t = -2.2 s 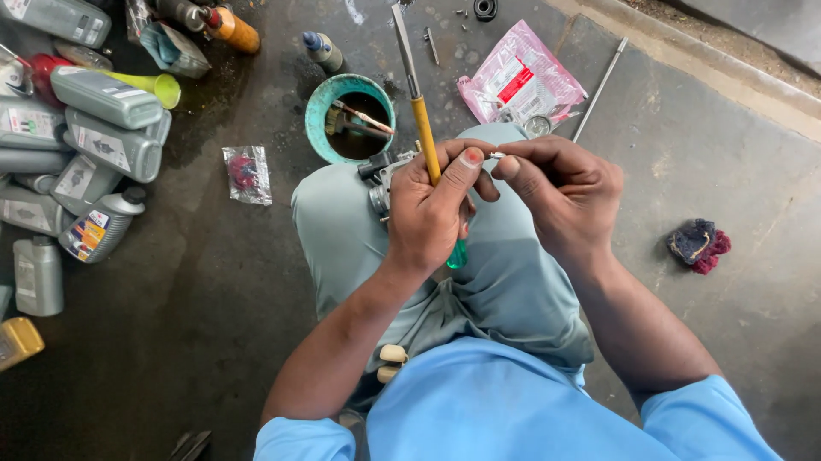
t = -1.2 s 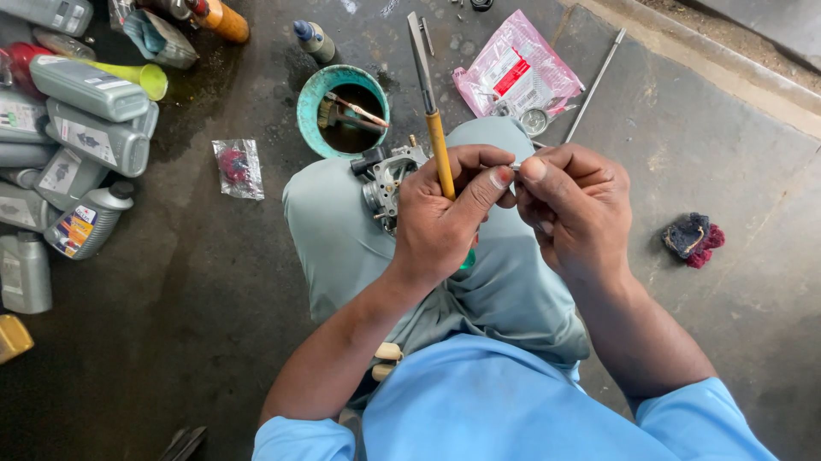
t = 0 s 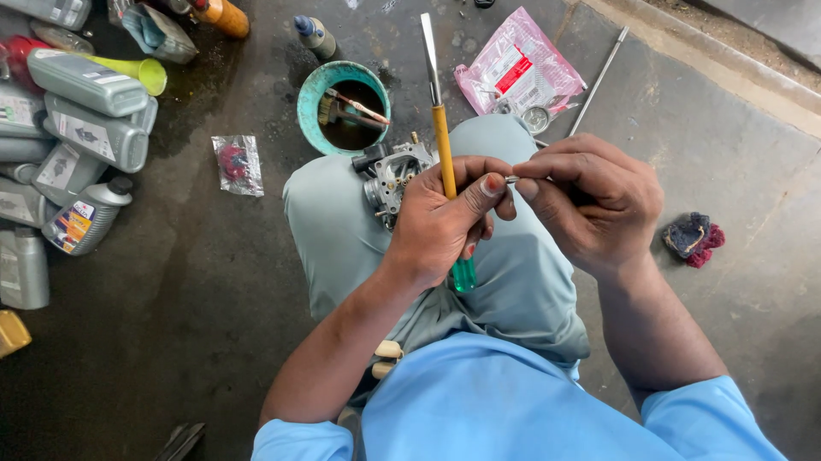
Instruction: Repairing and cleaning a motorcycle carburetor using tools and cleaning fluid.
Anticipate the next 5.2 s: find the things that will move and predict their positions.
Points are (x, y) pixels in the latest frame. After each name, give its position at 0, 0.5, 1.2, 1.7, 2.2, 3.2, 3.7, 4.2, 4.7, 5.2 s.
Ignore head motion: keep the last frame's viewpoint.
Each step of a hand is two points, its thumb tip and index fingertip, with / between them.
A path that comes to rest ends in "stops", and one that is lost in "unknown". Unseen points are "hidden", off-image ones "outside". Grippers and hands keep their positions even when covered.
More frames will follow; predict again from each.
yellow screwdriver with green handle: (444, 151) (451, 156) (446, 152) (459, 219) (444, 214) (224, 250) (311, 266) (341, 326) (341, 322) (336, 320)
small metal float needle: (511, 181) (513, 186) (517, 178) (507, 192) (502, 204) (509, 166) hidden hidden hidden hidden
left hand: (496, 180)/(511, 178) (497, 180)/(514, 186) (489, 177)/(508, 187) (493, 197)/(492, 183) (487, 208)/(499, 192) (316, 237)/(321, 226) (355, 254)/(367, 255) (376, 300)/(386, 311) (375, 296)/(387, 307) (371, 293)/(384, 307)
right hand: (521, 178)/(527, 168) (529, 181)/(524, 175) (532, 173)/(530, 176) (520, 191)/(528, 193) (507, 202)/(522, 199) (527, 147)/(518, 157) (356, 63)/(360, 60) (370, 96)/(366, 98) (385, 107)/(393, 104) (388, 108)/(393, 106)

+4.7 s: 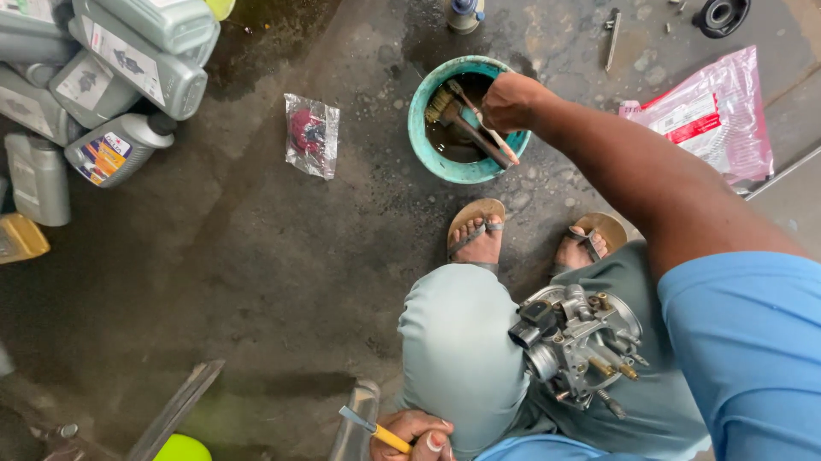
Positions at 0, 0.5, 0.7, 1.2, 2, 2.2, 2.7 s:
yellow screwdriver with green handle: (393, 439) (389, 443) (392, 438) (392, 424) outside outside (641, 438)
small metal float needle: hidden hidden hidden (573, 120) (800, 361) (709, 392) hidden
left hand: (438, 430)/(443, 431) (437, 433)/(442, 437) (438, 428)/(444, 434) (436, 419)/(446, 421) outside outside outside/(681, 429)
right hand: (500, 117)/(510, 117) (502, 120)/(510, 119) (495, 108)/(501, 109) (588, 109)/(581, 114) outside/(815, 363) (768, 409)/(735, 390) (703, 322)/(674, 310)

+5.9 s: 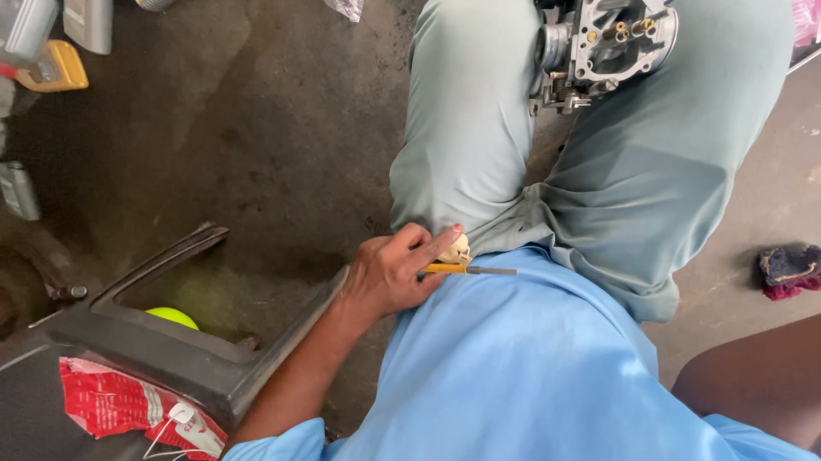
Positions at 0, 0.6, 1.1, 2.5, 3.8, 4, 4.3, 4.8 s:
yellow screwdriver with green handle: (444, 268) (471, 255) (475, 251) (695, 117) hidden hidden hidden hidden
small metal float needle: hidden (574, 239) (556, 211) hidden hidden hidden hidden hidden
cream plastic carburetor float: (454, 250) (507, 241) (542, 231) outside outside outside outside outside
squeeze bottle with blue nozzle: outside outside outside outside hidden hidden (599, 28) outside
left hand: (445, 273)/(454, 225) (508, 268)/(487, 214) (524, 285)/(484, 199) outside outside outside (475, 5)/outside outside

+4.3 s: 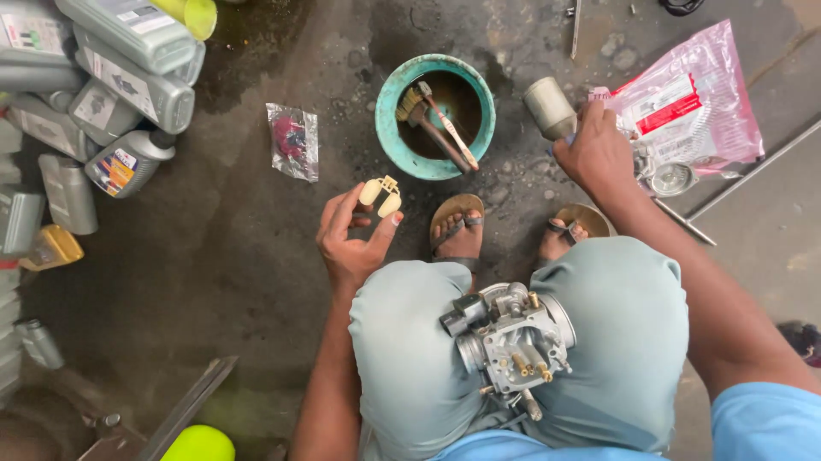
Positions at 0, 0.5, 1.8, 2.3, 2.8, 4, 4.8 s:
cream plastic carburetor float: (380, 196) (420, 121) (437, 105) (433, 117) (438, 123) (431, 120) (385, 109)
squeeze bottle with blue nozzle: (552, 110) (557, 58) (502, 69) (491, 88) (489, 90) (508, 35) (556, 52)
left hand: (396, 213)/(366, 182) (430, 148)/(403, 116) (452, 129)/(422, 100) (421, 115)/(433, 126) (420, 118)/(437, 134) (441, 141)/(414, 114) (405, 117)/(387, 102)
right hand: (555, 138)/(582, 108) (528, 97)/(569, 26) (474, 112)/(512, 44) (468, 123)/(502, 57) (468, 124)/(501, 63) (522, 63)/(531, 37) (700, 150)/(714, 128)

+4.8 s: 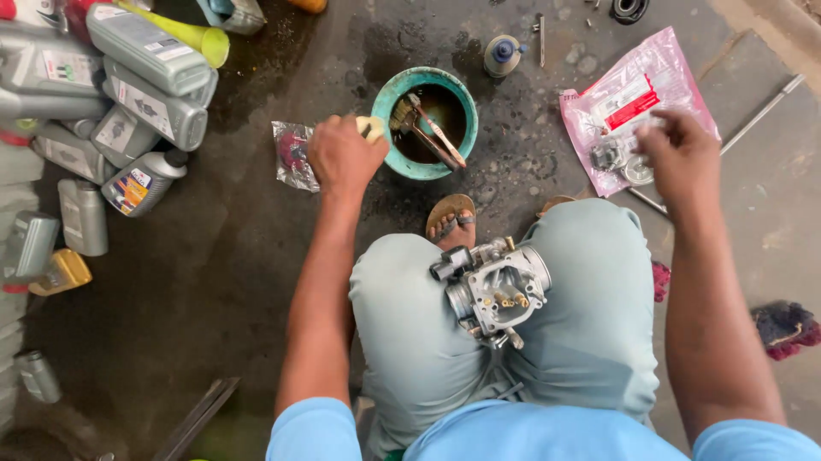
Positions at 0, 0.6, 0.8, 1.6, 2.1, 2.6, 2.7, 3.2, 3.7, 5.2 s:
cream plastic carburetor float: (369, 128) (328, 159) (341, 63) (395, 48) (413, 68) (390, 84) (390, 78) (380, 72) (393, 70) (365, 82)
maroon rag: (659, 280) (659, 280) (659, 280) (607, 270) (609, 256) (673, 263) (677, 250) (615, 246) (558, 200) (584, 223)
left hand: (386, 132)/(371, 122) (325, 172)/(341, 106) (361, 87)/(321, 65) (410, 79)/(379, 27) (417, 99)/(399, 51) (406, 107)/(381, 61) (401, 103)/(378, 58) (389, 91)/(365, 64) (404, 98)/(374, 71) (363, 96)/(358, 77)
right hand: (638, 139)/(648, 121) (696, 249)/(714, 229) (652, 256)/(669, 242) (607, 262)/(612, 259) (609, 248)/(642, 228) (708, 266)/(692, 244) (690, 262)/(691, 243) (624, 235)/(631, 218) (565, 216)/(561, 191) (647, 148)/(655, 136)

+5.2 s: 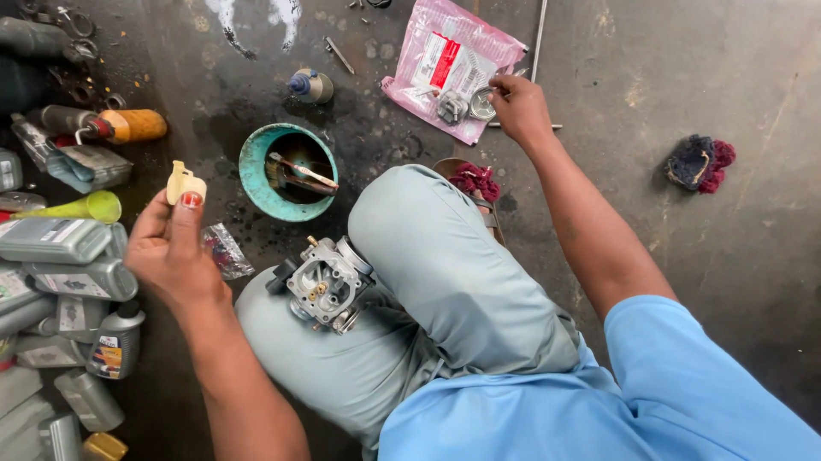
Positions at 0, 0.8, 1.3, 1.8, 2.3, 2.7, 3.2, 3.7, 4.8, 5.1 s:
cream plastic carburetor float: (185, 186) (213, 180) (217, 178) (222, 175) (210, 174) (106, 301) (95, 238) (135, 209) (137, 263) (225, 256)
left hand: (186, 197)/(180, 184) (225, 190)/(202, 178) (229, 192)/(204, 179) (234, 188)/(208, 175) (198, 184)/(216, 176) (64, 296)/(115, 220) (64, 268)/(107, 234) (131, 228)/(150, 235) (141, 308)/(163, 243) (195, 294)/(250, 228)
right hand: (491, 94)/(492, 81) (488, 76)/(491, 72) (458, 83)/(464, 84) (433, 78)/(433, 72) (446, 71)/(451, 69) (518, 69)/(523, 69) (559, 98)/(560, 99) (574, 93)/(575, 94) (544, 127)/(535, 111) (359, 307)/(330, 301)

